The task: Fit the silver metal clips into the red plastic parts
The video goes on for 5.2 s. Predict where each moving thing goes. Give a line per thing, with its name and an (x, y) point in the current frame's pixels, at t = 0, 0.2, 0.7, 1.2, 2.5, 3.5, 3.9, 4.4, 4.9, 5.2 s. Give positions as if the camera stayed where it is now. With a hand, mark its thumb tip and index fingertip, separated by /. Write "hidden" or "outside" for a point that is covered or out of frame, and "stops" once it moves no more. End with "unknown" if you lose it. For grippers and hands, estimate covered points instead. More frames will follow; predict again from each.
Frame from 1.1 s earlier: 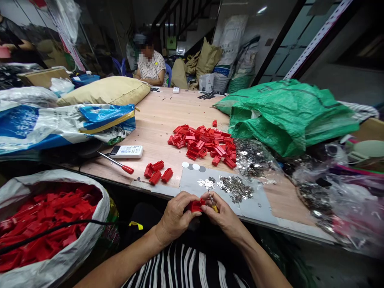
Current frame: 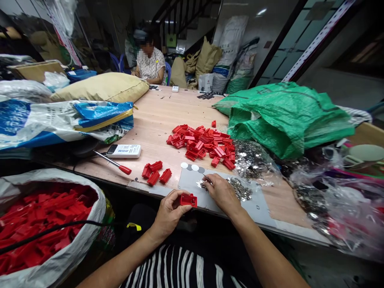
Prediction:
red plastic part: (188, 201) (188, 200) (187, 197) (185, 196) (188, 196) (185, 192) (186, 192) (186, 191) (186, 191) (183, 193)
small yellow-handled screwdriver: (208, 179) (206, 178) (201, 174) (206, 188) (205, 192) (199, 192) (195, 199) (196, 199) (192, 197) (199, 193)
left hand: (191, 205)/(190, 196) (191, 205)/(190, 195) (191, 201)/(189, 191) (191, 199)/(190, 190) (194, 200)/(193, 190) (188, 197)/(191, 184) (188, 196)/(193, 184) (189, 196)/(194, 185) (189, 195)/(194, 184) (190, 197)/(188, 188)
right hand: (206, 181)/(203, 181) (202, 179)/(201, 180) (203, 179)/(199, 177) (194, 188)/(196, 191) (193, 194)/(201, 197) (201, 195)/(195, 194) (198, 198)/(194, 199) (197, 199)/(193, 201) (195, 198)/(191, 199) (199, 195)/(194, 194)

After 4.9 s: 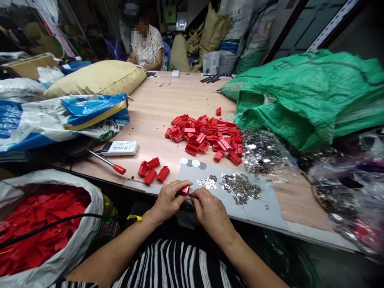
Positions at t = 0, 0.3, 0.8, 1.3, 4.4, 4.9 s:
red plastic part: (185, 190) (181, 194) (189, 203) (190, 204) (157, 156) (157, 156)
red plastic part: hidden hidden hidden hidden (190, 212) (193, 225)
small yellow-handled screwdriver: (192, 197) (198, 193) (199, 201) hidden hidden hidden
left hand: (188, 195)/(193, 183) (188, 197)/(186, 188) (184, 190)/(186, 192) (186, 192)/(188, 194) (185, 193)/(200, 213) (191, 219)/(195, 210)
right hand: (195, 197)/(191, 199) (198, 196)/(193, 194) (197, 205)/(188, 189) (199, 201)/(190, 193) (193, 205)/(188, 204) (224, 194)/(219, 192)

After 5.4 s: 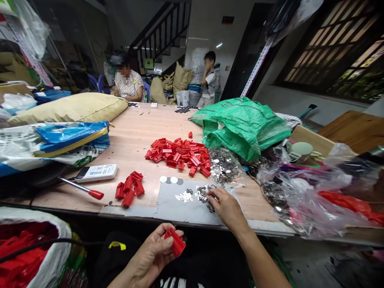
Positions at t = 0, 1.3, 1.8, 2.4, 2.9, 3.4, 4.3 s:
red plastic part: (175, 242) hidden hidden (163, 202) (166, 205) (178, 214) (178, 210)
small yellow-handled screwdriver: hidden hidden hidden (184, 198) (182, 198) (193, 200) (204, 198)
small silver metal clip: hidden hidden hidden (176, 197) (172, 197) (180, 198) (194, 194)
right hand: (210, 195)/(207, 195) (197, 191)/(196, 193) unknown

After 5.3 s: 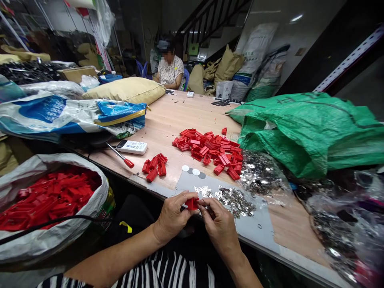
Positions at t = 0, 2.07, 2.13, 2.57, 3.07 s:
red plastic part: (193, 204) (194, 209) (190, 203) (177, 192) (177, 191)
small yellow-handled screwdriver: (207, 208) hidden (215, 206) (212, 197) (199, 182)
left hand: (196, 210)/(199, 196) (202, 219)/(202, 202) (198, 213)/(195, 199) (182, 196)/(180, 182) (181, 195)/(180, 180)

